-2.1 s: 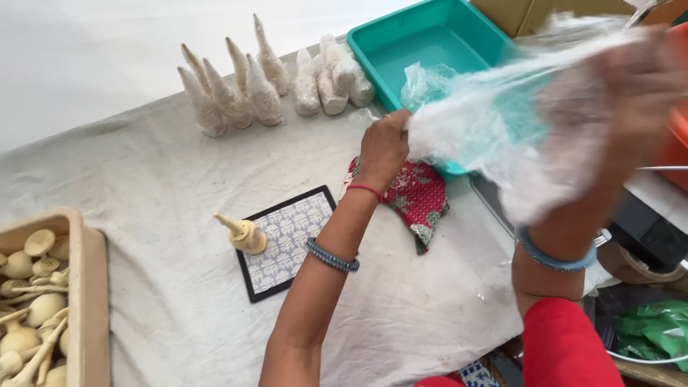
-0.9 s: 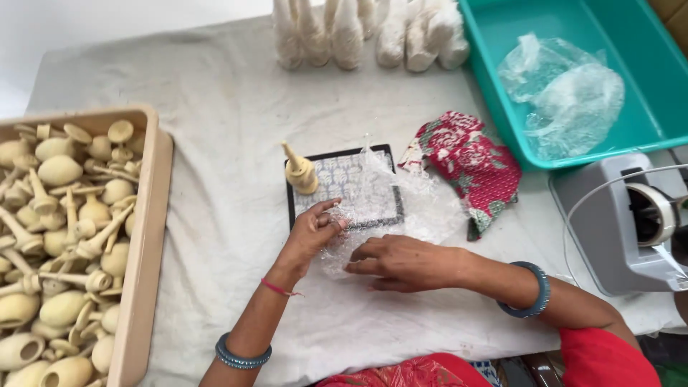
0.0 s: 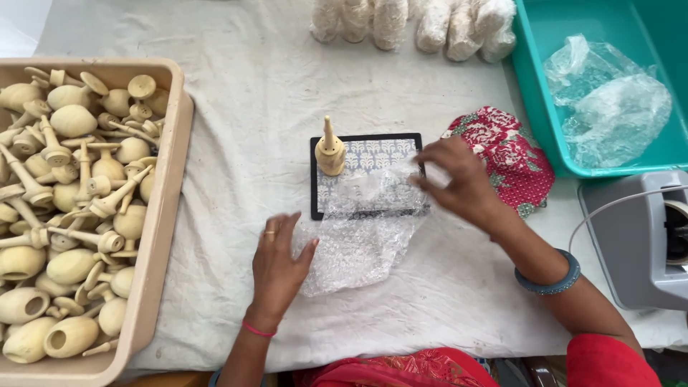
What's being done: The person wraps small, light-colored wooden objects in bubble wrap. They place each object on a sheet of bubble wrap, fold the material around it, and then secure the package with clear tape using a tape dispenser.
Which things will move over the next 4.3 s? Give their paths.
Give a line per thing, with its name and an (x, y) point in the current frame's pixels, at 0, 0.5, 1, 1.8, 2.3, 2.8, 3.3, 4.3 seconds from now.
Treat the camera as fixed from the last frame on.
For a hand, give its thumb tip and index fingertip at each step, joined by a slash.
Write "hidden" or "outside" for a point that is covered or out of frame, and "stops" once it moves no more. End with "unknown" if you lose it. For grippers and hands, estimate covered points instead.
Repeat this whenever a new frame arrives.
turned wooden incense holder: (330, 153) (330, 153) (330, 153) (326, 151) (411, 90) (419, 90) stops
clear bubble wrap sheet: (360, 226) (364, 225) (383, 222) (379, 221) (378, 206) (362, 205) (366, 179) (355, 185)
left hand: (315, 240)/(302, 215) (348, 202)/(340, 201) (339, 194)/(343, 207) (347, 205)/(346, 219) (332, 198)/(338, 210) (312, 186)/(321, 196) (289, 183)/(280, 177) (343, 222)/(313, 168)
right hand: (414, 170)/(419, 156) (374, 191)/(378, 187) (400, 149)/(397, 138) (324, 136)/(323, 125) (410, 63)/(414, 60) (389, 211)/(386, 182) (454, 201)/(453, 195) (378, 193)/(373, 151)

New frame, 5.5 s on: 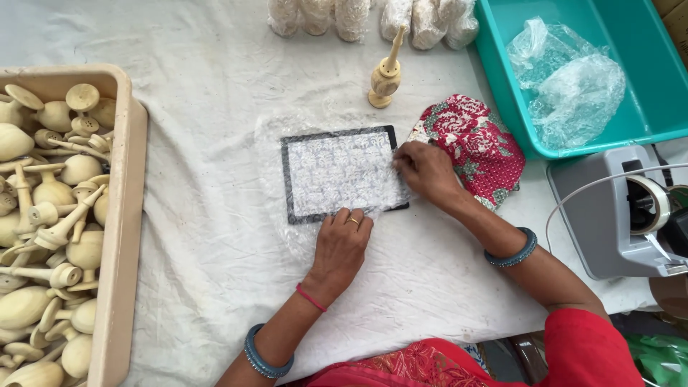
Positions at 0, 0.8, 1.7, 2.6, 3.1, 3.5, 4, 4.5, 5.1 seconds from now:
turned wooden incense holder: (385, 77) (385, 77) (385, 77) (385, 77) (385, 77) (385, 77) (385, 77) (373, 75) (360, 161)
left hand: (356, 232)/(362, 229) (365, 191)/(350, 154) (360, 182)/(348, 147) (360, 183)/(346, 147) (361, 180)/(343, 145) (366, 182)/(334, 142) (296, 165)/(269, 139) (367, 210)/(342, 164) (367, 211)/(343, 166)
right hand: (396, 162)/(400, 154) (401, 187)/(409, 143) (389, 180)/(391, 180) (399, 173)/(405, 178) (440, 178)/(439, 175) (414, 184)/(413, 149) (397, 186)/(398, 149) (365, 97)/(380, 62) (381, 182)/(377, 149)

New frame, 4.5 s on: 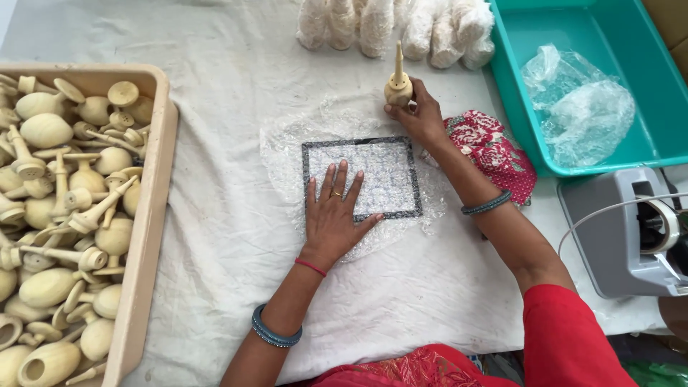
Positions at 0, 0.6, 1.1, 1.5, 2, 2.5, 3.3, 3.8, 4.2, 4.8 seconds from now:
turned wooden incense holder: (398, 88) (384, 166) (376, 174) (368, 174) (378, 166) (384, 164) (385, 178) (390, 174) stops
clear bubble wrap sheet: (353, 177) (348, 181) (346, 182) (346, 183) (343, 183) (356, 190) (360, 195) (365, 192) stops
left hand: (381, 216)/(359, 171) (381, 218)/(361, 173) (375, 218)/(350, 187) (377, 220)/(352, 187) (279, 147)/(240, 138) (294, 154)/(290, 146) (365, 227)/(359, 192) (351, 188)/(345, 165) (354, 196)/(324, 146) (373, 206)/(373, 167)
right hand: (385, 110)/(400, 78) (397, 190)/(395, 159) (393, 194)/(388, 163) (388, 193)/(383, 162) (392, 192)/(392, 156) (394, 190)/(396, 157) (400, 199)/(399, 167) (407, 196)/(409, 173) (405, 196)/(400, 162) (368, 145)/(374, 107)

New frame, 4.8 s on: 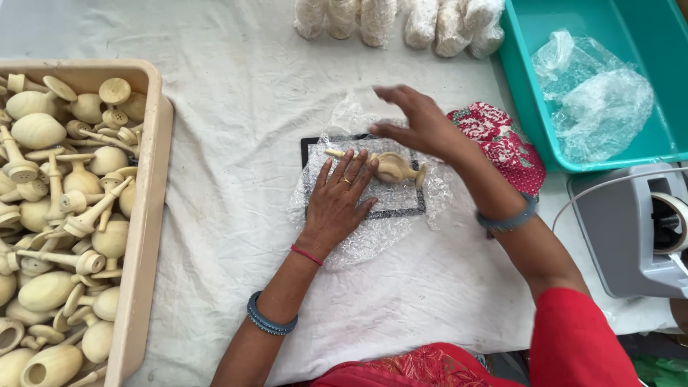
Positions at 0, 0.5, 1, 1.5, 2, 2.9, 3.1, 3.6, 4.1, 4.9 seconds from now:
turned wooden incense holder: (388, 167) (391, 169) (375, 177) (388, 176) (388, 172) (385, 172) (388, 172) (390, 173) (394, 174) (379, 174)
clear bubble wrap sheet: (368, 185) (370, 190) (358, 197) (366, 199) (368, 196) (360, 201) (359, 199) (364, 197) (361, 197) (362, 205)
left hand: (375, 201)/(376, 160) (376, 201)/(379, 162) (366, 208)/(359, 196) (357, 201)/(361, 178) (390, 215)/(397, 182) (385, 207)/(389, 183) (386, 208)/(387, 179) (382, 204)/(398, 183) (383, 206)/(396, 184) (339, 179)/(328, 163)
right hand: (371, 137)/(377, 96) (353, 134)/(358, 123) (369, 183)/(368, 176) (382, 184)/(372, 160) (388, 143)/(391, 132) (403, 182)/(397, 179) (403, 196)/(400, 193) (445, 165)/(440, 139) (424, 209)/(422, 198) (381, 188)/(372, 161)

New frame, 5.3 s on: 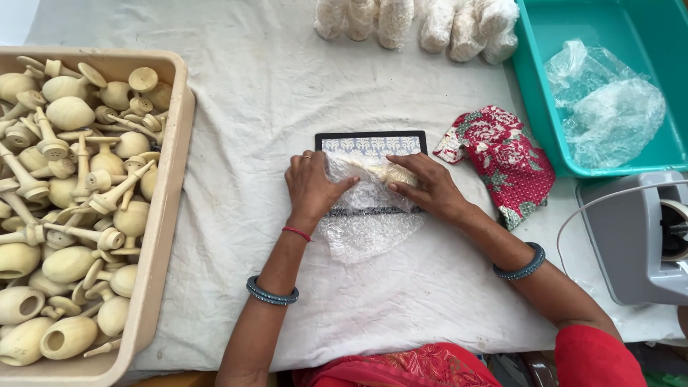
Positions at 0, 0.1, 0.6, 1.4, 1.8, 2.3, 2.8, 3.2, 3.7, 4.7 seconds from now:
turned wooden incense holder: (391, 174) (392, 174) (378, 171) (369, 158) (381, 152) (389, 155) (385, 159) (395, 162) (380, 154) (370, 168)
clear bubble wrap sheet: (369, 204) (369, 203) (367, 200) (373, 181) (379, 169) (388, 170) (387, 172) (396, 171) (381, 159) (372, 171)
left hand: (360, 181)/(325, 163) (360, 178)/(329, 172) (354, 175)/(330, 169) (358, 181)/(352, 167) (383, 189)/(381, 166) (369, 181)/(361, 163) (389, 164)/(379, 145) (401, 179)/(375, 147) (389, 176)/(358, 141) (382, 201)/(355, 141)
right hand: (390, 190)/(388, 159) (390, 188)/(389, 156) (367, 178)/(377, 161) (364, 164)/(377, 150) (387, 155)/(385, 140) (395, 143)/(389, 152) (397, 147)/(392, 150) (404, 155)/(399, 153) (395, 136)/(389, 139) (380, 157)/(368, 143)

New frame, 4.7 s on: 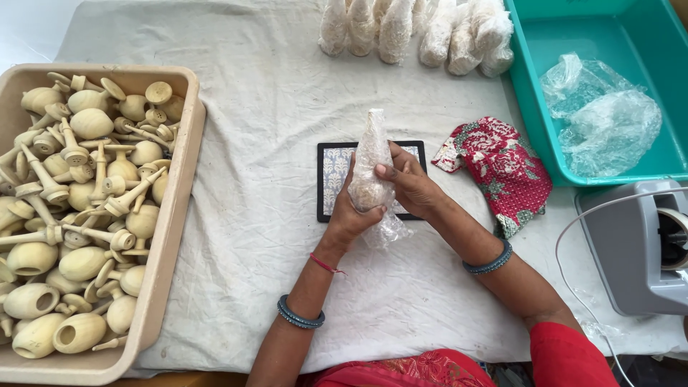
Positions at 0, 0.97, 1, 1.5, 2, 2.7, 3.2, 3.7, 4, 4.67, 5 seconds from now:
turned wooden incense holder: (371, 177) (377, 181) (377, 182) (375, 179) (372, 188) (358, 174) (355, 172) (362, 188) (364, 191) (352, 189) (350, 190)
clear bubble wrap sheet: (373, 180) (378, 183) (378, 184) (376, 182) (372, 190) (359, 174) (356, 172) (362, 188) (363, 191) (352, 187) (351, 188)
left hand: (383, 209)/(358, 152) (386, 212)/(383, 177) (385, 214)/(384, 180) (369, 190)/(349, 150) (356, 179)/(357, 174) (377, 191)/(345, 152) (373, 188)/(334, 150) (370, 201)/(356, 158) (358, 200)/(360, 165) (354, 183)/(352, 172) (354, 184)/(353, 174)
right hand: (380, 166)/(369, 153) (381, 173)/(375, 158) (381, 175)/(375, 158) (379, 166)/(374, 158) (373, 179)/(373, 163) (380, 160)/(382, 163) (373, 169)/(381, 181) (380, 174)/(390, 177) (378, 182)/(361, 163) (357, 189)/(362, 176) (374, 170)/(368, 160)

